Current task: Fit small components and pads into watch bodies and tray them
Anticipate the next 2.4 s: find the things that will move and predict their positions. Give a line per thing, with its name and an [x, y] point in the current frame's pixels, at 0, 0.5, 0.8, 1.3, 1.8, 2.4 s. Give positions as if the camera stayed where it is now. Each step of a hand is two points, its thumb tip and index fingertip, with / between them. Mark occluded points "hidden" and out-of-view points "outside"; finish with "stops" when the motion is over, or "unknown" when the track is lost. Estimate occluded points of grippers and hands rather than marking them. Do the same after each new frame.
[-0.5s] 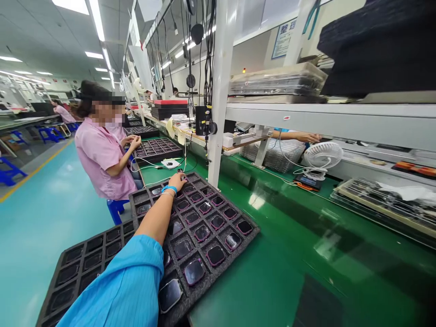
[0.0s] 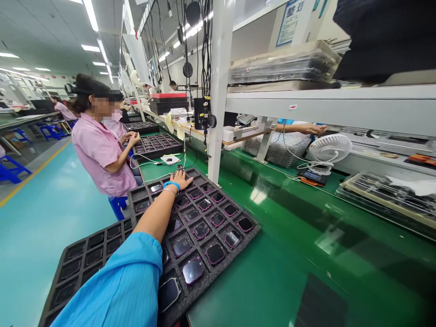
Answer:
left hand: [191, 178]/[186, 173] [245, 195]/[238, 168] unknown

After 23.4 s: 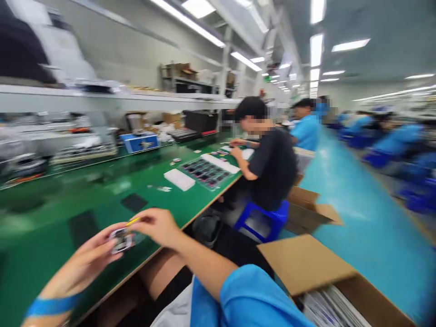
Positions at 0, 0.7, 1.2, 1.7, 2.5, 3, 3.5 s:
purple watch body: [122, 240] [122, 262] [106, 245] [108, 244] [114, 250] [115, 248] [120, 250]
black rectangular foam pad: [129, 247] [129, 247] [129, 247] [130, 247] [116, 248] [118, 246] hidden
left hand: [118, 245]/[125, 232] [125, 248]/[127, 247] [105, 235]/[108, 235] [108, 233]/[111, 233] [118, 235]/[124, 235] [120, 233]/[126, 232] [122, 238]/[128, 237]
right hand: [126, 229]/[127, 223] [124, 238]/[115, 238] [136, 239]/[130, 242] [133, 239]/[132, 243] [120, 247]/[124, 239] [125, 243]/[125, 238] [125, 236]/[124, 232]

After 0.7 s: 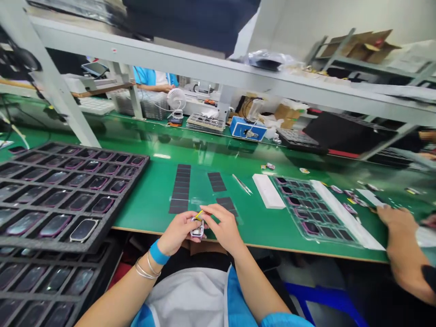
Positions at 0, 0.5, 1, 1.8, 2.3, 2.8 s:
purple watch body: [197, 229] [193, 204] [194, 203] [195, 212] [196, 212] [198, 216]
left hand: [204, 221]/[203, 219] [196, 197]/[196, 197] [198, 196]/[198, 196] [203, 205]/[204, 206] [205, 204]/[207, 205] [204, 209]/[205, 209]

